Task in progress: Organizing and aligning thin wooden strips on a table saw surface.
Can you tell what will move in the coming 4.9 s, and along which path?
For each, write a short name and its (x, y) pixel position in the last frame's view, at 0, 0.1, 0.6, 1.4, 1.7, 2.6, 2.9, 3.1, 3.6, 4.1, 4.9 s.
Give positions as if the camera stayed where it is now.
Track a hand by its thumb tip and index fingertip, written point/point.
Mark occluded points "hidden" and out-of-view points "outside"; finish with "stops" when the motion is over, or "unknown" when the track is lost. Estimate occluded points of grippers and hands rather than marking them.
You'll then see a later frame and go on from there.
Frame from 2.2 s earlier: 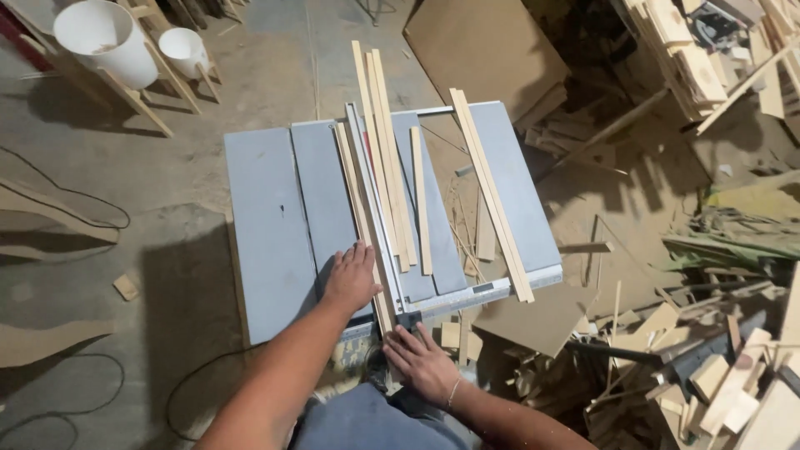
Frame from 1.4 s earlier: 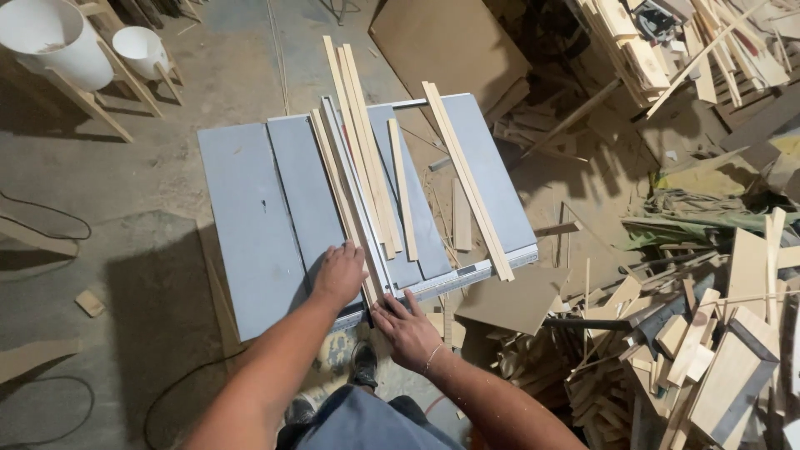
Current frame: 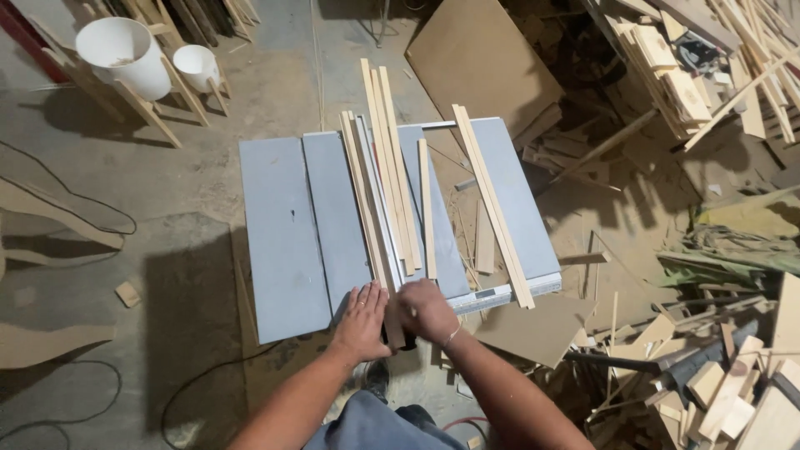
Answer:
long wooden strip: (371, 228) (372, 227) (369, 220) (367, 214) (367, 213) (366, 207) (365, 205) (366, 205) (365, 200) (365, 193) (364, 192)
short wooden strip: (428, 209) (428, 209) (413, 209) (418, 203) (425, 209) (423, 204) (424, 203) (438, 200) (410, 212) stops
thin wooden strip: (400, 166) (400, 166) (400, 166) (399, 169) (417, 201) stops
pair of wooden strips: (492, 205) (492, 205) (492, 205) (492, 205) (492, 205) (492, 205) (492, 205) (492, 205) (492, 205) (492, 203) (405, 205)
left hand: (391, 354)/(385, 293) (394, 355)/(385, 292) (392, 346)/(383, 287) (388, 337)/(383, 285) (390, 334)/(384, 284) (389, 326)/(381, 281) (388, 323)/(381, 277) (389, 322)/(380, 275) (387, 317)/(380, 273) (387, 309)/(382, 273) (384, 307)/(380, 269)
right hand: (401, 317)/(400, 301) (414, 285)/(419, 270) (421, 269)/(420, 253) (412, 242)/(416, 250) (434, 278)/(436, 292) (435, 255)/(439, 252) (438, 260)/(436, 246) (437, 257)/(437, 240) (422, 265)/(422, 261) (505, 280)/(524, 274) (423, 301)/(438, 287)

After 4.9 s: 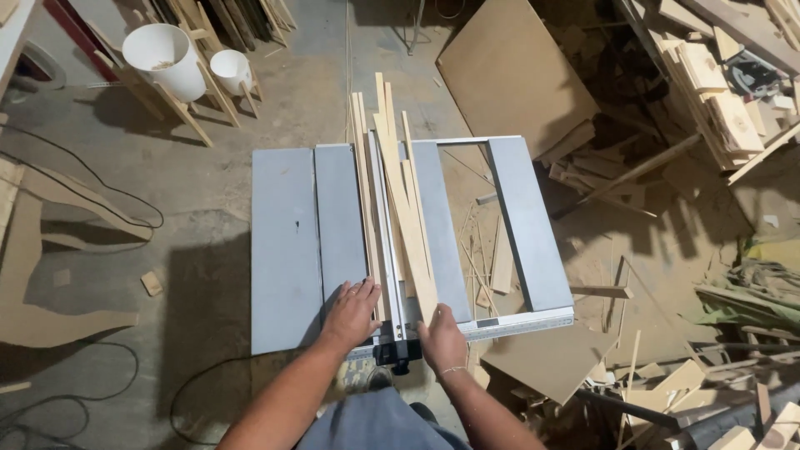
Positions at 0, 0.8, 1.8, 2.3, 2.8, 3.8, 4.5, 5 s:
long wooden strip: (370, 206) (370, 206) (370, 201) (370, 200) (370, 198) (367, 189) (363, 179) (362, 174)
left hand: (381, 325)/(380, 285) (381, 325)/(380, 284) (383, 320)/(379, 283) (383, 320)/(379, 283) (382, 313)/(380, 280) (379, 300)/(377, 268) (375, 289)/(373, 262) (376, 292)/(374, 260)
right hand: (420, 324)/(438, 310) (426, 325)/(428, 310) (431, 318)/(427, 301) (431, 307)/(434, 298) (430, 302)/(428, 276) (422, 310)/(422, 283) (401, 319)/(403, 306) (415, 324)/(416, 331)

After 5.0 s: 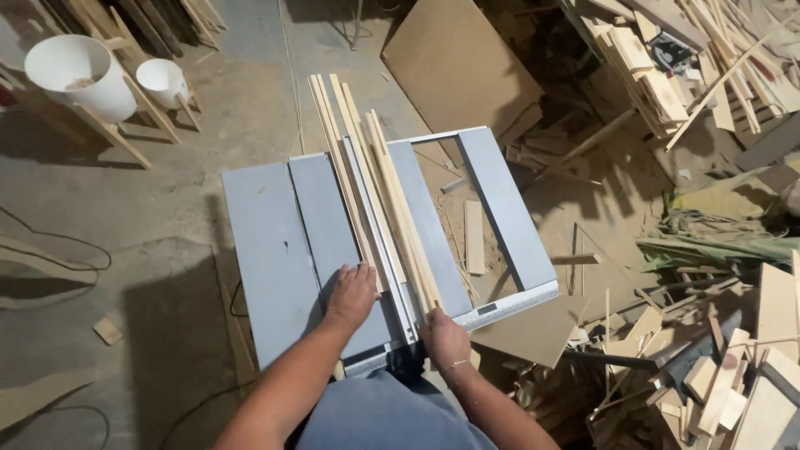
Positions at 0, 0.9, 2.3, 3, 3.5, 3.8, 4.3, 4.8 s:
long wooden strip: (348, 183) (345, 176) (345, 172) (345, 165) (343, 161) (342, 156) (339, 150) (339, 150)
left hand: (379, 297)/(373, 266) (379, 287)/(371, 261) (376, 283)/(371, 266) (377, 276)/(368, 254) (373, 271)/(364, 237) (371, 268)/(363, 230) (368, 261)/(364, 224) (368, 252)/(361, 223)
right hand: (430, 323)/(431, 329) (437, 322)/(427, 297) (385, 187)/(388, 179) (344, 139)/(347, 138) (343, 133)/(344, 135) (340, 133)/(342, 134) (338, 128)/(337, 126) (338, 115)/(337, 124)

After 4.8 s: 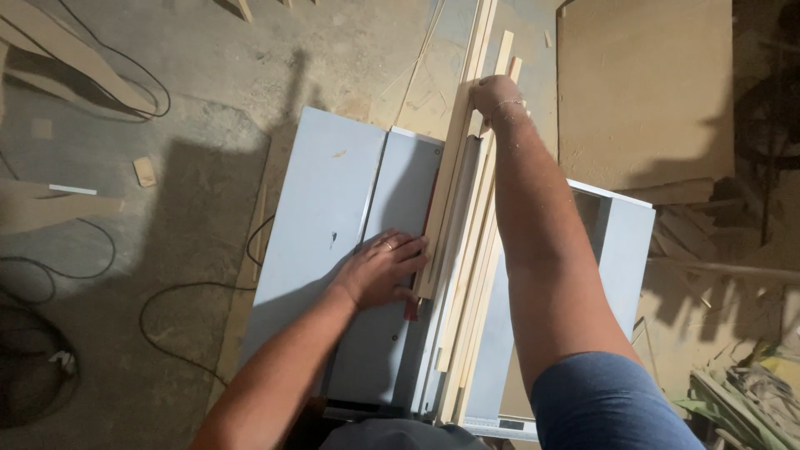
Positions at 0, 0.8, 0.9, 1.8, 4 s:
long wooden strip: (456, 144) (457, 140) (456, 139) (458, 136) (669, 103)
left hand: (419, 301)/(431, 256) (417, 287)/(431, 245) (417, 286)/(431, 244) (421, 280)/(433, 238) (425, 236)/(434, 201)
right hand: (479, 90)/(471, 99) (490, 109)/(490, 89) (487, 83)/(482, 89) (488, 78)/(481, 83) outside

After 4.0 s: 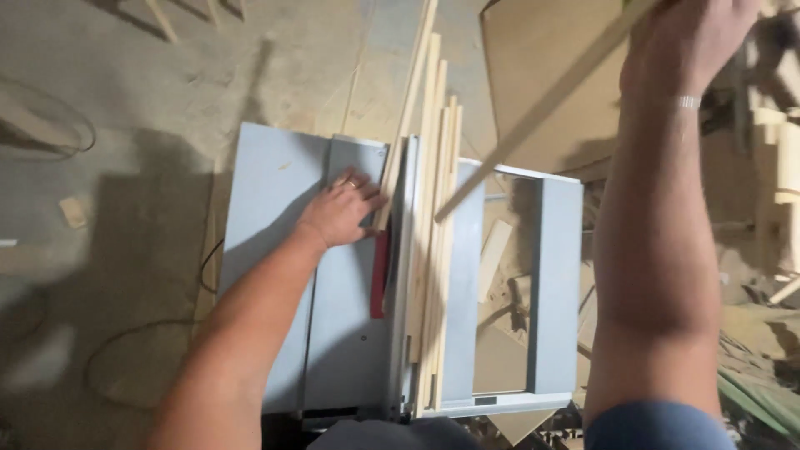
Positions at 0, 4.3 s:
long wooden strip: (562, 87) (265, 427)
left hand: (379, 235)/(383, 201) outside

